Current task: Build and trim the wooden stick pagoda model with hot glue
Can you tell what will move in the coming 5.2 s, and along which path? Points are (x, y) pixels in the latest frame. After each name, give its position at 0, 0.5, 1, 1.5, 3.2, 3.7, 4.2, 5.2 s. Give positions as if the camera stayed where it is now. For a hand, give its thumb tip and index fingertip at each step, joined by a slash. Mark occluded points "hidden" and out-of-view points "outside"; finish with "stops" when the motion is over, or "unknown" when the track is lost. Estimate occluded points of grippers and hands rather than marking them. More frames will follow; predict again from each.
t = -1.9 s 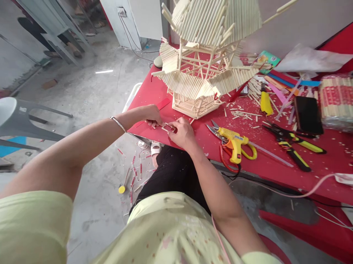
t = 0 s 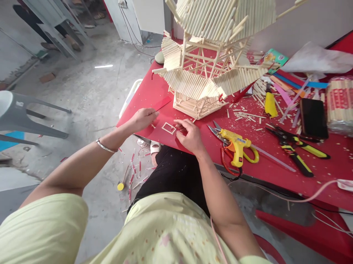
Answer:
left hand: (159, 116)/(151, 121) (155, 122)/(154, 127) (166, 130)/(168, 129) (165, 131)/(168, 129) (167, 139)/(160, 146) (169, 138)/(162, 145) (171, 139)/(163, 146) (174, 137)/(165, 145)
right hand: (179, 132)/(173, 122) (185, 136)/(181, 128) (236, 155)/(243, 149) (232, 152)/(240, 147) (173, 136)/(180, 137) stops

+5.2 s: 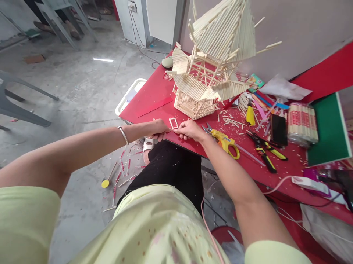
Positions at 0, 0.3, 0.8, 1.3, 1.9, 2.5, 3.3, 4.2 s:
small rectangular wooden stick frame: (174, 123) (174, 121) (177, 122) (185, 125) (189, 129) (184, 134) (182, 136) (179, 135)
left hand: (173, 132)/(166, 137) (173, 130)/(168, 134) (171, 121)/(171, 127) (187, 132)/(186, 131) (187, 133)/(184, 131) (184, 137)/(184, 138) (186, 139)/(183, 141) (183, 138)/(182, 139)
right hand: (172, 131)/(179, 133) (179, 126)/(180, 122) (181, 124)/(179, 123) (188, 133)/(184, 128) (190, 135)/(189, 134) (189, 137)/(185, 137) (189, 137)/(186, 139) (190, 138)/(185, 135)

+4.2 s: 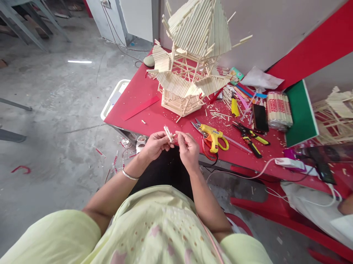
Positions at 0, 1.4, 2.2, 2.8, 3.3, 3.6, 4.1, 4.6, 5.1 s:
small rectangular wooden stick frame: (169, 134) (165, 130) (160, 122) (171, 122) (165, 121) (163, 119) (166, 120) stops
yellow hot glue gun: (213, 134) (212, 133) (219, 130) (207, 135) (196, 137) (191, 137) (189, 137) stops
left hand: (173, 137)/(172, 138) (171, 132)/(169, 132) (163, 128)/(164, 124) (164, 127)/(164, 124) (160, 121)/(159, 122) (161, 123)/(159, 124) (163, 126)/(163, 127) stops
right hand: (180, 136)/(175, 133) (212, 139)/(219, 135) (219, 142)/(226, 135) (197, 144)/(202, 147) (188, 145)/(192, 148) (186, 145)/(188, 144) (185, 142)/(187, 142) stops

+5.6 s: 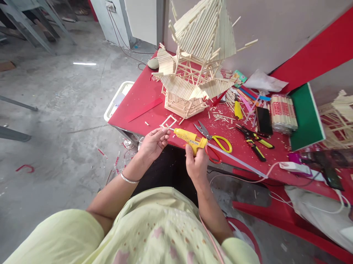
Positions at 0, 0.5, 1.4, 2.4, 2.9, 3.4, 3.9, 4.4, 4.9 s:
small rectangular wooden stick frame: (169, 123) (169, 124) (170, 124) (172, 126) (173, 130) stops
right hand: (187, 145)/(190, 144) (187, 145)/(189, 146) (189, 146)/(190, 146) (190, 144)/(190, 149) (190, 145)/(191, 151) (190, 146)/(190, 151) stops

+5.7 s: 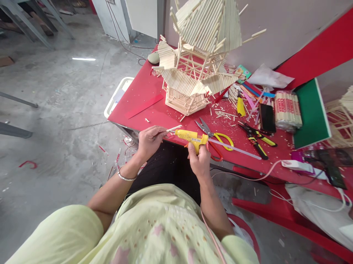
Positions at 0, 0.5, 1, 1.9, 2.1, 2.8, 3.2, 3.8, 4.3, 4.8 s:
yellow hot glue gun: (192, 138) (201, 137) (186, 133) (181, 133) (182, 133) (172, 140) (168, 138) stops
left hand: (166, 131)/(168, 133) (164, 129)/(164, 129) (159, 124)/(160, 122) (165, 125)/(166, 125) (164, 126)/(166, 126) (165, 125)/(166, 126) (165, 125)/(167, 125) stops
right hand: (189, 144)/(190, 146) (195, 142)/(195, 144) (183, 138)/(187, 139) (179, 138)/(185, 139) (179, 137)/(185, 138) (178, 146)/(176, 137) (177, 144)/(171, 134) stops

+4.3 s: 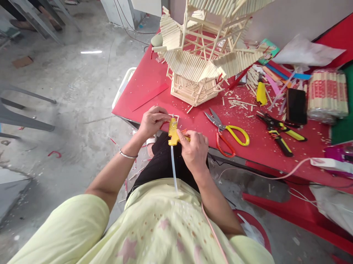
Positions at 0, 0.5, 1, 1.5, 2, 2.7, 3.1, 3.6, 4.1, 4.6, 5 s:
yellow hot glue gun: (174, 133) (174, 132) (174, 132) (174, 132) (188, 122) (189, 120) (190, 119) (190, 119) (190, 119) (190, 118) (191, 116)
right hand: (184, 139)/(176, 128) (184, 139)/(176, 129) (185, 139)/(176, 128) (184, 139)/(176, 129) (191, 131)/(191, 125) (193, 125)/(192, 122) (193, 124)/(191, 123) (195, 122)/(190, 125) (195, 121)/(191, 125) (196, 120)/(191, 125) (196, 119)/(192, 121)

